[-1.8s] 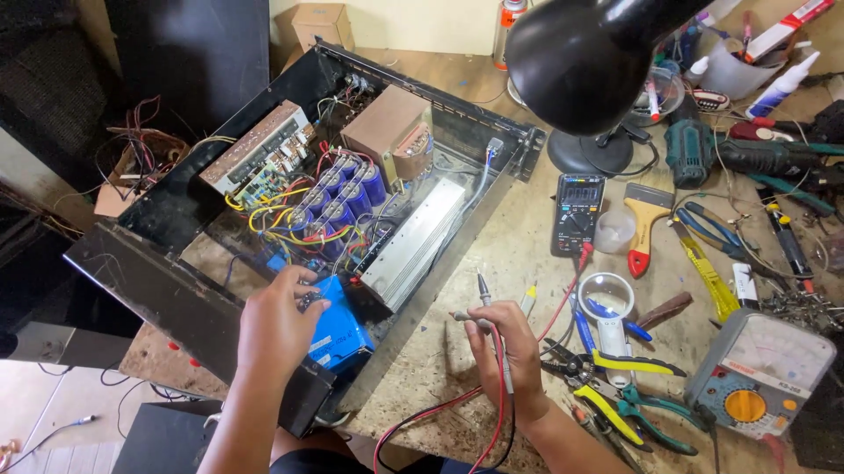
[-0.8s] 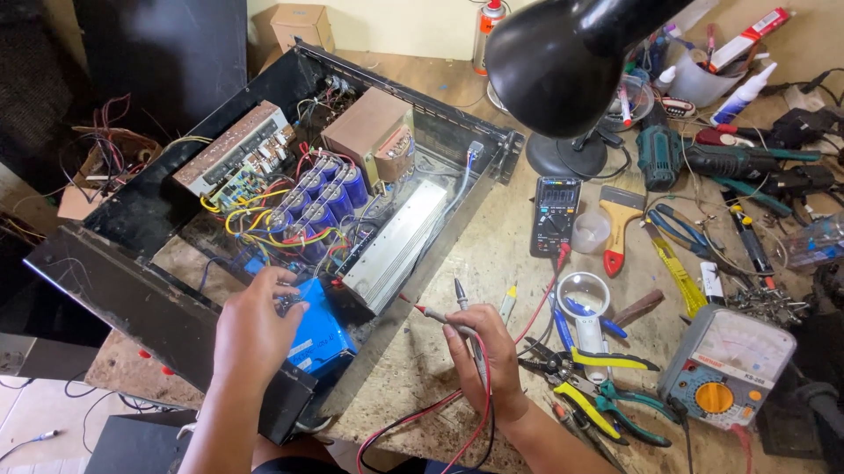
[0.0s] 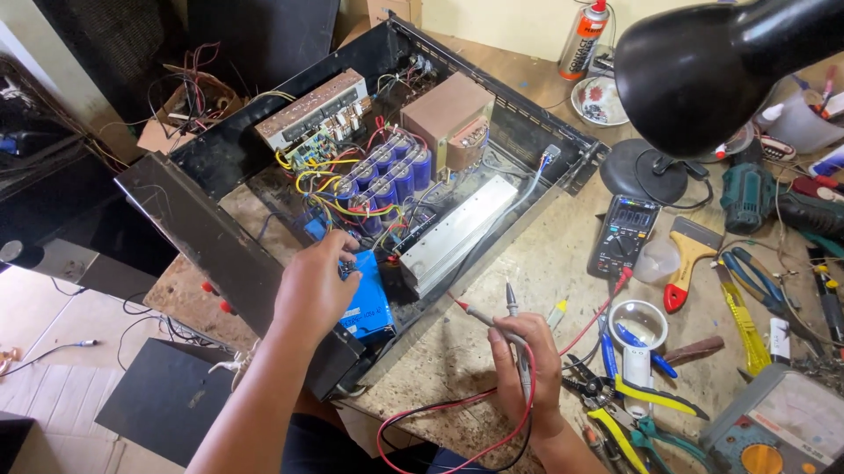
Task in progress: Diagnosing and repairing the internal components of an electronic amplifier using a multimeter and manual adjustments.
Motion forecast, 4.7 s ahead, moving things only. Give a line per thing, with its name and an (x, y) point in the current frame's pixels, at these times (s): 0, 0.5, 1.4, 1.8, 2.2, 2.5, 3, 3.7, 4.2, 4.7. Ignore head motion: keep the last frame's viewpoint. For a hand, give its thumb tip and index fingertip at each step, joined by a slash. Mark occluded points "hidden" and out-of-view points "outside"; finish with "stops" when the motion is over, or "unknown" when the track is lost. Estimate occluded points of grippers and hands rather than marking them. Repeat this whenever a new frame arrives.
red multimeter probe: (487, 320) (484, 317) (483, 319) (486, 319) (491, 318) (509, 326) (533, 305) (528, 310) stops
black multimeter probe: (517, 327) (516, 325) (516, 327) (516, 328) (522, 326) (528, 320) (489, 334) stops
right hand: (494, 334)/(494, 323) (494, 335)/(495, 322) (493, 334)/(493, 323) (494, 335)/(493, 323) (500, 334)/(500, 323) (507, 337)/(506, 324) (500, 349)/(486, 313) (478, 345)/(480, 317) (474, 339)/(476, 319) (470, 342)/(473, 322)

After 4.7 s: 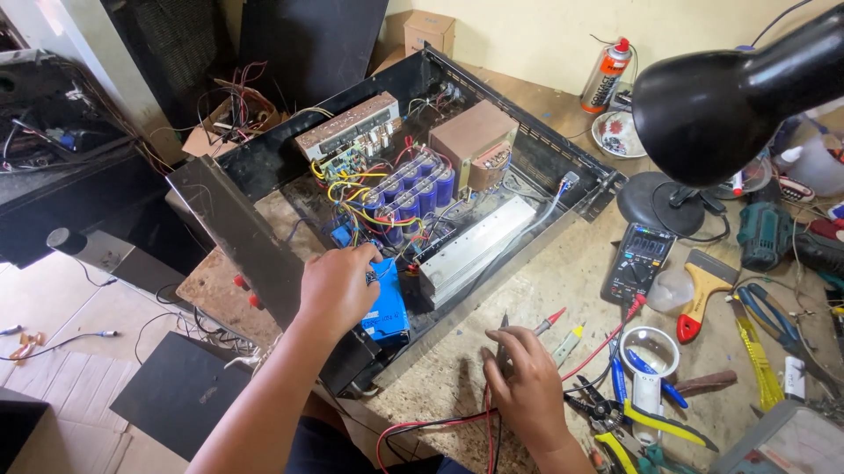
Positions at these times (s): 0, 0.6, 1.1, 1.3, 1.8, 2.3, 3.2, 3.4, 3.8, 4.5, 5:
left hand: (369, 281)/(378, 258) (385, 290)/(376, 262) (368, 285)/(376, 264) stops
right hand: (482, 354)/(486, 335) (482, 354)/(486, 335) (482, 353)/(484, 337) (479, 354)/(483, 337) (471, 364)/(469, 346) (477, 352)/(475, 347) (476, 353)/(472, 344) (476, 352)/(472, 344) (475, 353)/(470, 346) stops

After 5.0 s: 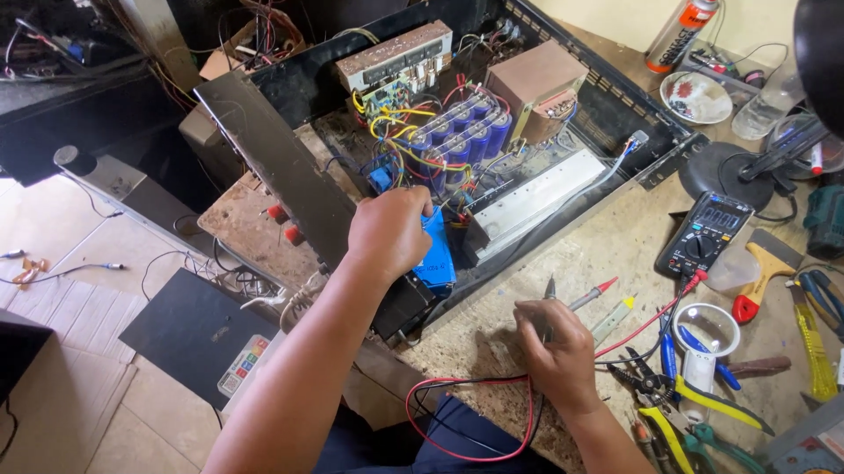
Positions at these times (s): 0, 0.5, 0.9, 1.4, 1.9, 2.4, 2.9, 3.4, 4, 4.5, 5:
left hand: (412, 229)/(429, 213) (408, 227)/(431, 216) (409, 227)/(431, 217) (408, 224)/(423, 223) (415, 226)/(436, 217) (418, 229)/(437, 206) (424, 232)/(424, 203) (336, 115)/(330, 109) (316, 132)/(325, 147) (333, 135)/(319, 120) (336, 135)/(323, 112)

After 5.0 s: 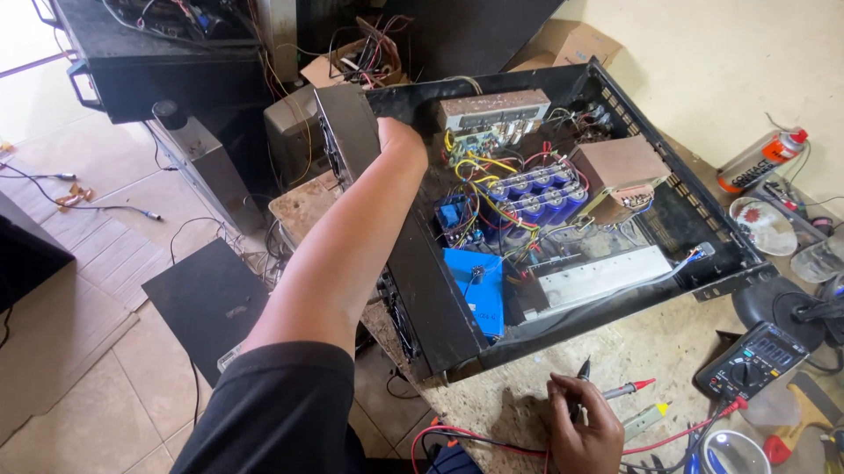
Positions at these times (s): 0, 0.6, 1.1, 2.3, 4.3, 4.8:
left hand: (415, 163)/(407, 139) (415, 156)/(409, 141) (416, 156)/(412, 142) (464, 131)/(466, 124) (438, 134)/(436, 126) (409, 151)/(393, 153)
right hand: (554, 386)/(552, 379) (554, 386)/(552, 380) (554, 389)/(553, 381) (579, 413)/(588, 418) (536, 385)/(543, 398) (507, 365)/(514, 355)

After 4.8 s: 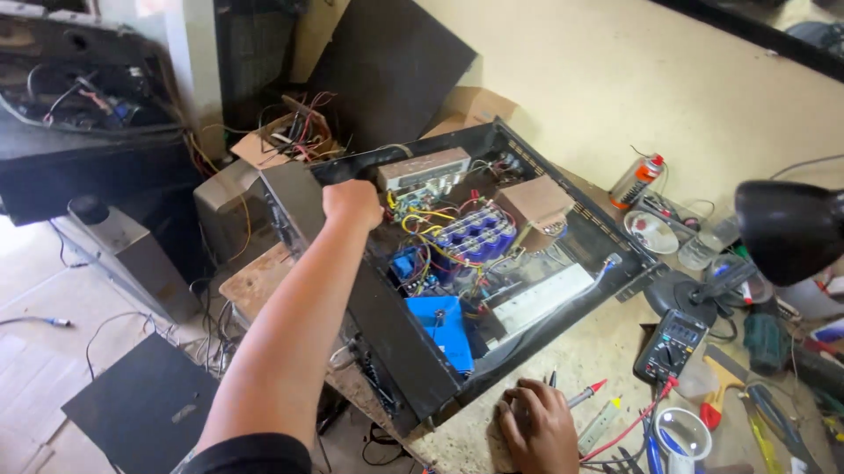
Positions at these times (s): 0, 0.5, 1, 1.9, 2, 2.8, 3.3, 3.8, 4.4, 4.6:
left hand: (381, 210)/(365, 212) (394, 204)/(371, 211) stops

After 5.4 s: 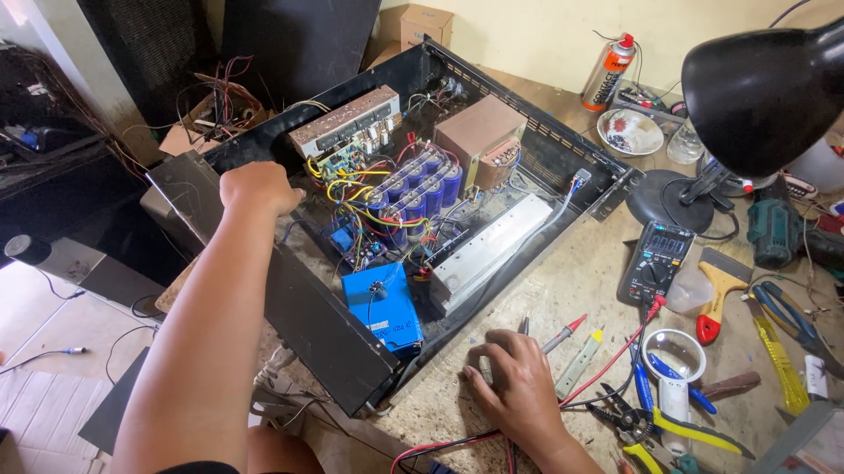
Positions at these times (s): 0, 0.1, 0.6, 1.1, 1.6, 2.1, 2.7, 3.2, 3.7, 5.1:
right hand: (466, 370)/(472, 355) (466, 370)/(472, 354) (467, 369)/(472, 355) (464, 371)/(469, 357) (462, 371)/(468, 358) (463, 370)/(469, 356) (462, 370)/(470, 354) (464, 369)/(470, 355) (465, 369)/(473, 354) (570, 352)/(563, 362)

